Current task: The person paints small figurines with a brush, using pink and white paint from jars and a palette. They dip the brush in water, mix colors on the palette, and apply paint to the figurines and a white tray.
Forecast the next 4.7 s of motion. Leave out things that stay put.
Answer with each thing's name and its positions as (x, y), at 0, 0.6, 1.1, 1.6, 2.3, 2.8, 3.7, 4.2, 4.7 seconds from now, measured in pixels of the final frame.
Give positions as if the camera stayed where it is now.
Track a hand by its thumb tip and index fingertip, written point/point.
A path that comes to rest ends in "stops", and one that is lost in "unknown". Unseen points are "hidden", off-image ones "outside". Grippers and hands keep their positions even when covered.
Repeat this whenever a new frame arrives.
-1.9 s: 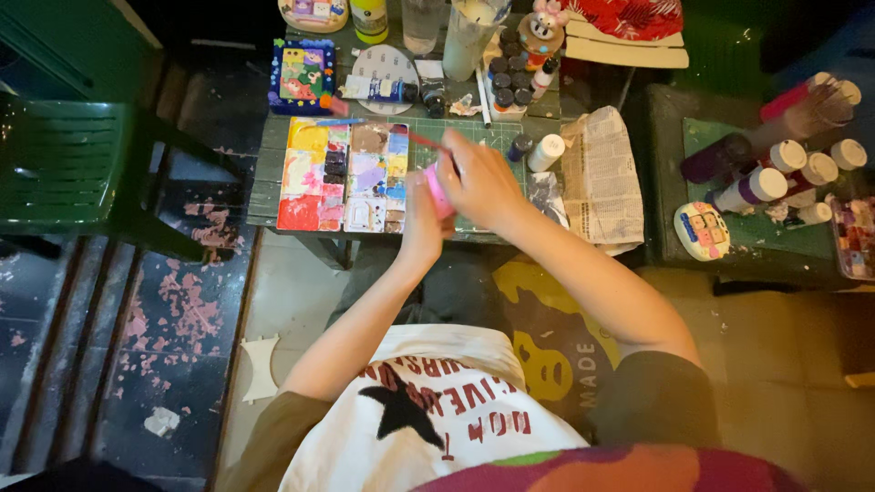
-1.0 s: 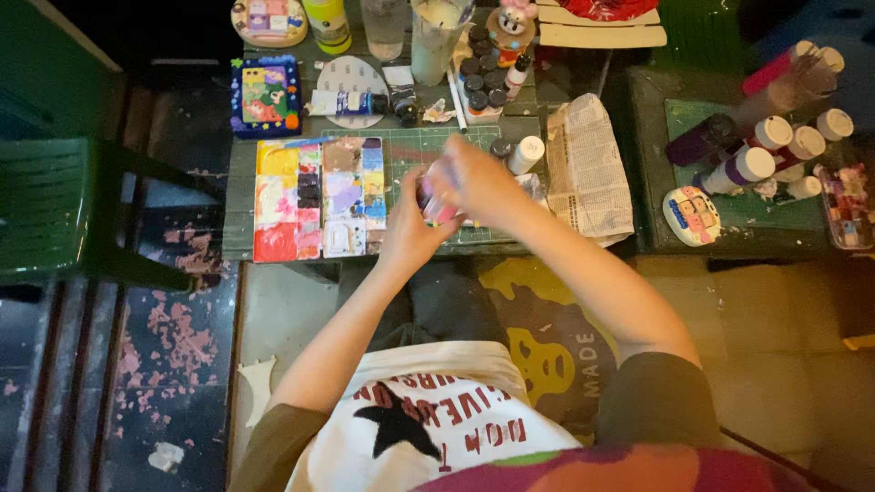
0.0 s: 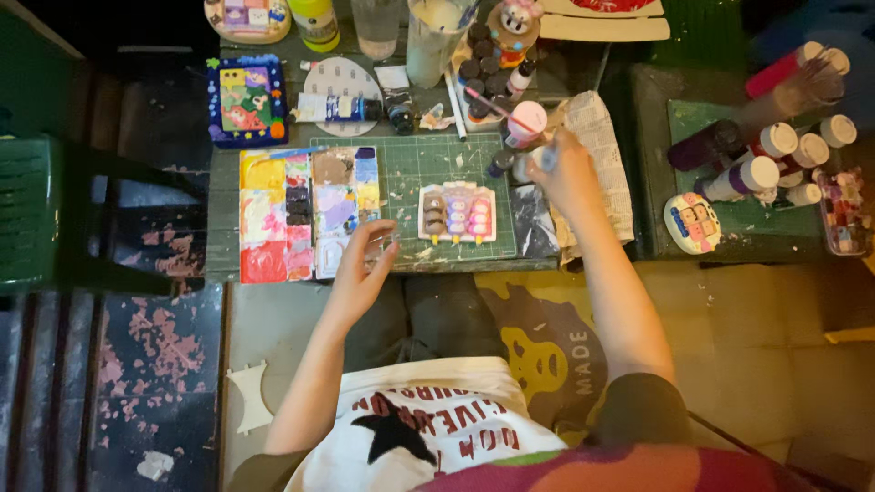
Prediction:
white paint jar: (533, 164) (398, 310) (322, 347) (320, 322) (305, 282) (282, 295) stops
white jar lid: (543, 159) (405, 291) (329, 330) (330, 299) (401, 150) stops
red paintbrush: (503, 113) (372, 256) (328, 293) (356, 212) (390, 113) (424, 217) (296, 346) (290, 338) (288, 332)
left hand: (395, 249)/(389, 225) (418, 338)/(414, 322) (295, 368)/(316, 359) (332, 351)/(332, 346) (340, 286)/(315, 271) (299, 291)/(255, 280) (287, 290)/(242, 292) (292, 290)/(247, 290) (292, 289)/(249, 287)
right hand: (527, 159)/(552, 142) (383, 309)/(397, 279) (335, 361)/(345, 318) (328, 325)/(329, 293) (384, 172)/(379, 135) (456, 215)/(458, 225) (333, 353)/(321, 360) (312, 341)/(296, 348) (313, 334)/(297, 340)

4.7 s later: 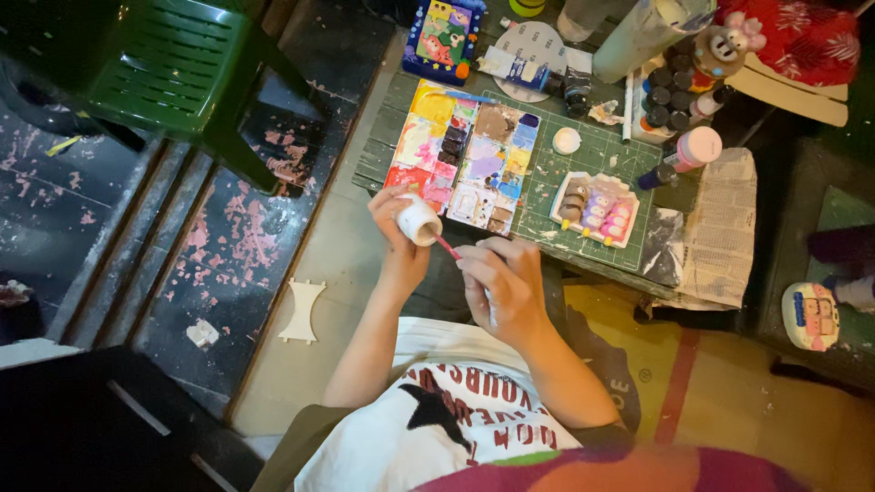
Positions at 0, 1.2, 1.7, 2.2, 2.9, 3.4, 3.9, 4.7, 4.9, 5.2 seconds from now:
white paint jar: (420, 221) (357, 219) (355, 219) (359, 220) (364, 222) (367, 224) stops
red paintbrush: (453, 251) (487, 162) (470, 147) (478, 145) (472, 169) (472, 162) (471, 153) (472, 149) stops
left hand: (429, 222)/(405, 202) (379, 217)/(349, 199) (375, 220)/(348, 201) (378, 222)/(352, 203) (384, 224)/(360, 204) (385, 225)/(362, 206) (386, 225)/(361, 203) (391, 224)/(368, 203) stops
right hand: (468, 263)/(465, 260) (525, 166)/(519, 163) (489, 149)/(486, 146) (496, 144)/(497, 148) (484, 179)/(479, 174) (490, 175)/(488, 172) (468, 158)/(464, 150) (474, 153)/(470, 150) (476, 153)/(472, 151) (488, 151)/(488, 148)

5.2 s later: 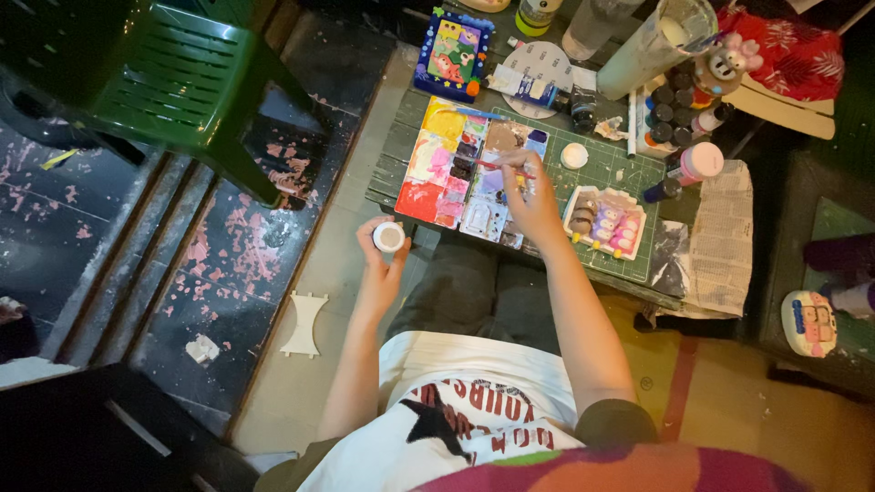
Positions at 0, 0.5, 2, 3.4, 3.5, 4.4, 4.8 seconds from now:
white paint jar: (388, 239) (391, 238) (403, 235) (402, 208) (397, 206) (430, 216) (450, 218)
red paintbrush: (495, 167) (490, 177) (550, 207) (355, 197) (359, 195) (380, 203) (399, 204)
blue paintbrush: (476, 112) (476, 112) (476, 112) (481, 110) (480, 108) (576, 190) (742, 107)
left hand: (406, 240)/(385, 220) (408, 243)/(387, 222) (422, 240)/(400, 217) (420, 219)/(400, 182) (414, 215)/(394, 180) (451, 231)/(430, 193) (470, 233)/(450, 197)
right hand: (505, 169)/(504, 166) (500, 184)/(499, 178) (593, 225)/(588, 225) (494, 113)/(494, 105) (487, 112)/(491, 106) (602, 194)/(594, 193) (788, 113)/(793, 118)

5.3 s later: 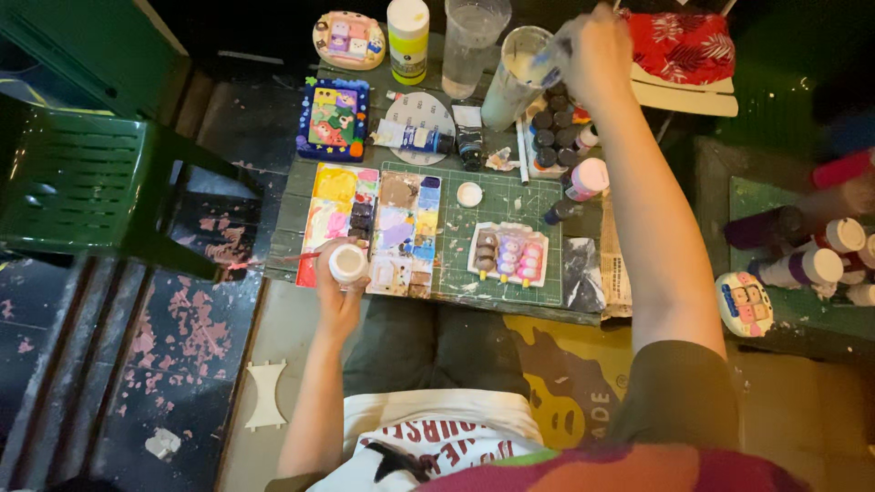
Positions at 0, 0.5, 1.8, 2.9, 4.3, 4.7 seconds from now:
white paint jar: (349, 265) (352, 251) (338, 259) (329, 267) stops
red paintbrush: (304, 256) (303, 242) (290, 251) (281, 260) stops
blue paintbrush: (550, 52) (566, 30) (555, 73) (525, 161) (517, 173) (518, 181)
left hand: (368, 272)/(344, 242) (372, 261)/(353, 231) (357, 271)/(339, 242) (345, 279)/(325, 249) stops
right hand: (539, 59)/(545, 51) (584, 30)/(587, 28) (562, 67)/(573, 57) (539, 169)/(544, 170) (546, 194)/(540, 191) (547, 206)/(542, 203)

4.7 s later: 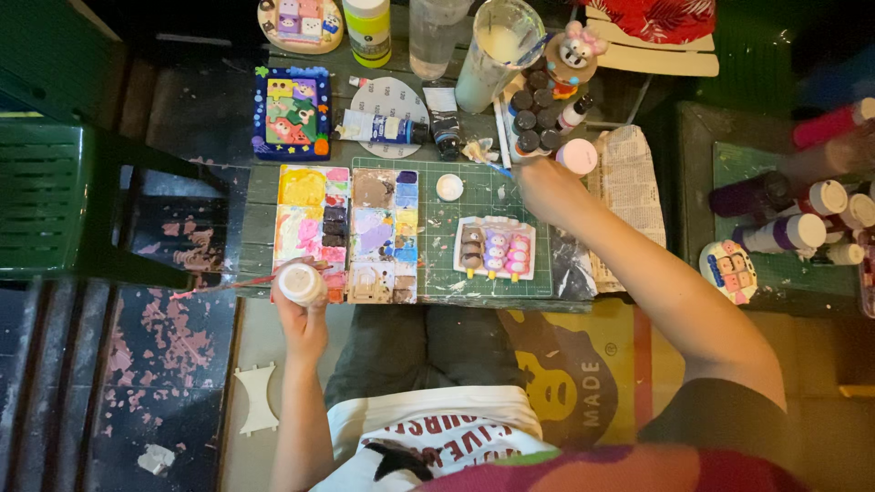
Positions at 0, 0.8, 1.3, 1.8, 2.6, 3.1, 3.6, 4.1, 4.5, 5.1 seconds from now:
white paint jar: (301, 284) (299, 282) (375, 316) (390, 370) (393, 367) (304, 347) (217, 372) (223, 369) (316, 369) (324, 361)
red paintbrush: (249, 282) (246, 280) (302, 328) (317, 388) (326, 388) (239, 374) (161, 401) (163, 395) (274, 347) (379, 246)
blue paintbrush: (500, 168) (516, 165) (559, 345) outside outside (448, 362) (331, 230) (314, 228) (290, 251) (290, 251)
left hand: (322, 295)/(299, 264) (320, 289)/(298, 261) (395, 298)/(357, 294) (417, 341)/(376, 352) (413, 341)/(379, 349) (320, 332)/(282, 329) (245, 370)/(203, 349) (249, 367)/(211, 345) (338, 388)/(322, 340) (338, 380)/(328, 330)
right hand: (532, 192)/(526, 188) (535, 174)/(541, 167) (581, 306)/(581, 300) (472, 484)/(459, 488) (443, 424)/(435, 417) (496, 325)/(497, 319) (365, 207)/(367, 204) (352, 201)/(350, 188) (360, 341)/(346, 337) (432, 254)/(426, 252)

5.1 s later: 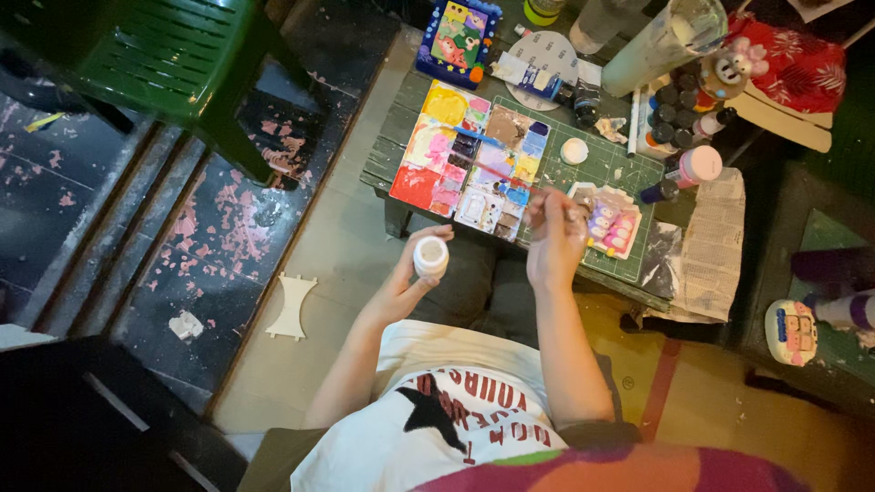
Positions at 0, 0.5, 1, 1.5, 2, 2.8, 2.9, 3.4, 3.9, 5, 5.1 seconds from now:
white paint jar: (431, 257) (410, 250) (411, 249) (412, 251) (407, 249) (406, 241) stops
red paintbrush: (506, 176) (491, 154) (481, 157) (489, 149) (476, 140) (478, 141) (478, 140) (481, 154) (497, 159) (483, 153) (482, 155)
blue paintbrush: (479, 137) (479, 137) (479, 137) (479, 137) (479, 137) (479, 137) (479, 137) (468, 128) (466, 119) (467, 129) (467, 129)
left hand: (440, 277)/(442, 232) (422, 267)/(423, 232) (420, 266)/(422, 232) (423, 269)/(423, 237) (418, 266)/(415, 233) (416, 256)/(410, 226) stops
right hand: (554, 199)/(548, 195) (510, 166)/(502, 161) (507, 169)/(499, 163) (506, 155)/(500, 153) (480, 136)/(485, 139) (487, 135)/(478, 140) (480, 141)/(472, 142) (477, 147)/(472, 149) (502, 156)/(490, 159) (492, 153)/(479, 154) (490, 155)/(477, 157)

